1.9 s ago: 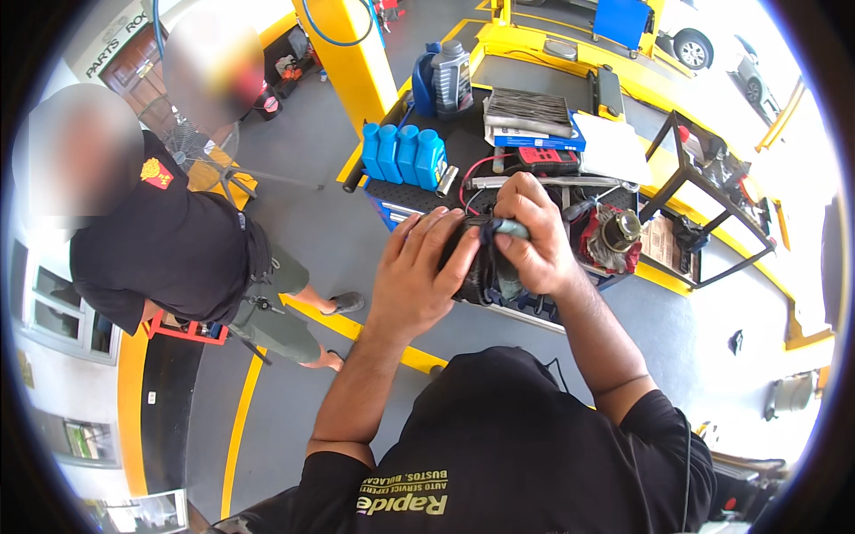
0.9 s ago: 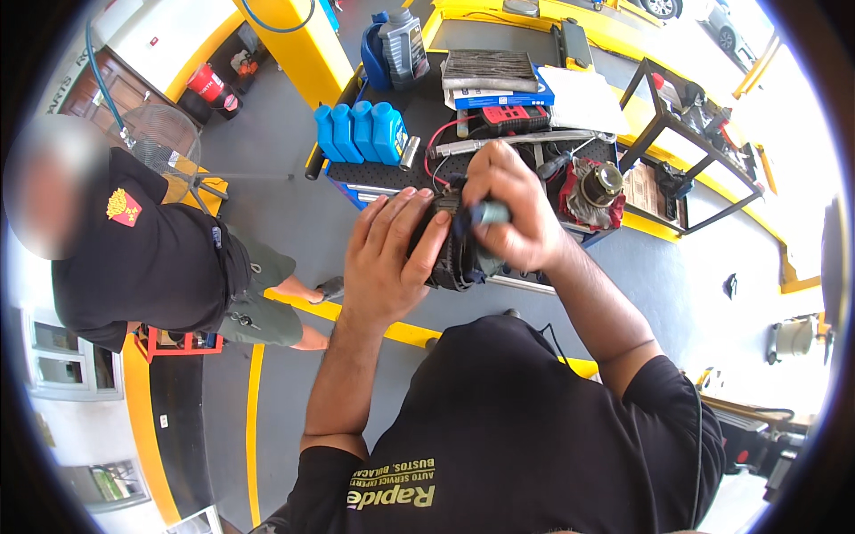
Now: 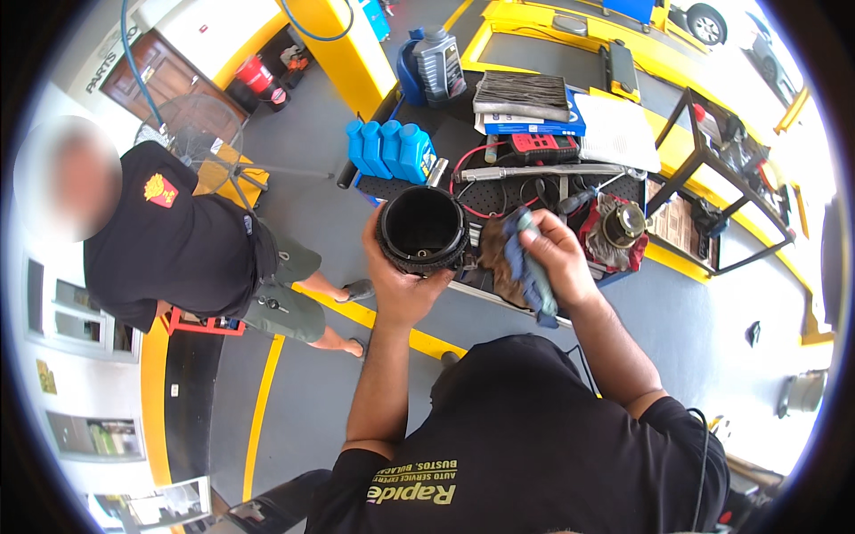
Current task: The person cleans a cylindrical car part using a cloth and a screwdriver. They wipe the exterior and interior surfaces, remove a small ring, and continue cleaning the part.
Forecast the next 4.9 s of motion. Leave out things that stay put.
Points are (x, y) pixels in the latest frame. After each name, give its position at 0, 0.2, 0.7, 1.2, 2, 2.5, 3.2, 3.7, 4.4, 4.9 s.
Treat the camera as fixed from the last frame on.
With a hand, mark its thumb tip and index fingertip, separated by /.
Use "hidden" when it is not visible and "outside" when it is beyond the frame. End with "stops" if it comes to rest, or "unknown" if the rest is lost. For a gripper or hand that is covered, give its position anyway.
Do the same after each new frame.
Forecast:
black cylindrical filter housing: (423, 232) (440, 234) (438, 213) (452, 215) (474, 208) (467, 178) (486, 174) (494, 172) (495, 176) (493, 198)
green, blue and tan cloth: (522, 264) (533, 230) (517, 229) (498, 249) (522, 209) (489, 222) (559, 204) (510, 212) (531, 202) (576, 195)
left hand: (455, 264)/(384, 207) (475, 274)/(401, 206) (470, 232)/(407, 190) (468, 230)/(419, 185) (499, 223)/(459, 182) (479, 192)/(461, 174) (494, 165)/(462, 147) (489, 169)/(470, 161) (472, 176)/(487, 167) (485, 188)/(458, 163)
right hand: (522, 234)/(517, 231) (551, 186)/(528, 183) (527, 200)/(512, 190) (489, 224)/(485, 196) (510, 201)/(514, 175) (462, 278)/(453, 253) (581, 178)/(573, 166) (508, 234)/(506, 197) (520, 241)/(521, 197) (577, 188)/(587, 168)

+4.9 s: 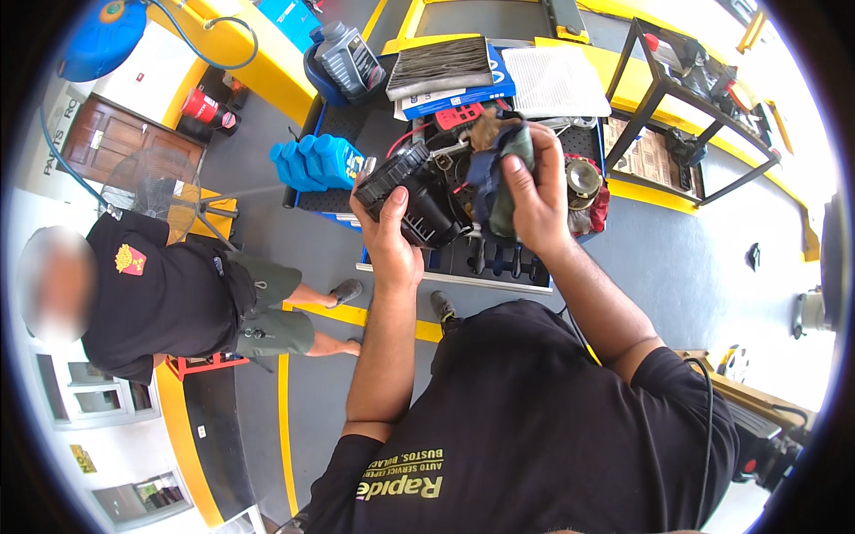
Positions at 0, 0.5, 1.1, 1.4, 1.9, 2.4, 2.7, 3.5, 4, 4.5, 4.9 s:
black cylindrical filter housing: (412, 196) (411, 182) (409, 184) (408, 204) (415, 215) (405, 219) (393, 216) (378, 210) (377, 209) (384, 223) (378, 227)
green, blue and tan cloth: (497, 174) (458, 179) (458, 186) (446, 228) (465, 229) (457, 235) (442, 224) (425, 206) (467, 176) (445, 213) (444, 257)
left hand: (395, 190)/(369, 168) (438, 207)/(371, 170) (436, 203)/(354, 177) (419, 220)/(368, 194) (435, 227)/(371, 194) (432, 236)/(359, 202) (418, 229)/(342, 202) (407, 221)/(337, 201) (406, 225)/(329, 199) (415, 252)/(339, 194) (416, 263)/(328, 198)
right hand: (496, 165)/(505, 139) (456, 195)/(456, 170) (452, 181)/(450, 161) (439, 225)/(431, 200) (453, 226)/(451, 201) (453, 223)/(449, 196) (441, 234)/(430, 201) (441, 239)/(418, 204) (479, 158)/(471, 133) (450, 206)/(441, 170) (450, 232)/(411, 196)

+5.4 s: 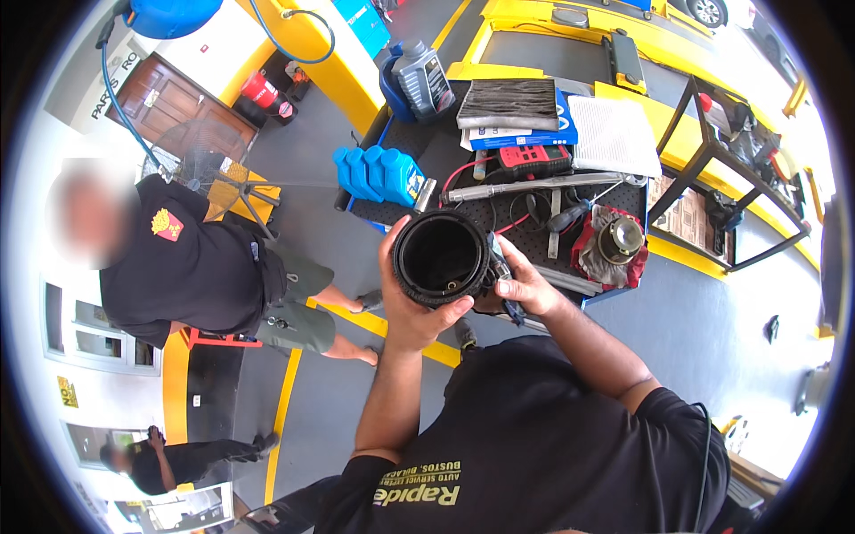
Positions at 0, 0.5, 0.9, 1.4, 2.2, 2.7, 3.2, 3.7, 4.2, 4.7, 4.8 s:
black cylindrical filter housing: (442, 259) (466, 266) (481, 273) (465, 313) (509, 251) (523, 237) (524, 239) (527, 249) (530, 258) (506, 235) (505, 230)
green, blue and tan cloth: (501, 278) (479, 248) (480, 227) (472, 265) (449, 256) (476, 208) (498, 187) (503, 214) (494, 227) (464, 247) (467, 248)
left hand: (469, 300)/(402, 218) (487, 293)/(460, 226) (516, 298)/(493, 244) (448, 257)/(466, 228) (472, 282)/(446, 219) (492, 235)/(466, 183) (493, 207)/(494, 179) (500, 218)/(507, 183) (502, 223)/(497, 218) (466, 237)/(469, 213) (469, 241)/(469, 218)
right hand: (498, 281)/(481, 232) (452, 312)/(430, 265) (468, 264)/(466, 218) (536, 299)/(545, 186) (529, 288)/(525, 206) (548, 237)/(535, 195) (544, 216)/(526, 196) (561, 200)/(509, 202) (547, 194)/(522, 195) (497, 263)/(502, 183) (492, 260)/(495, 179)

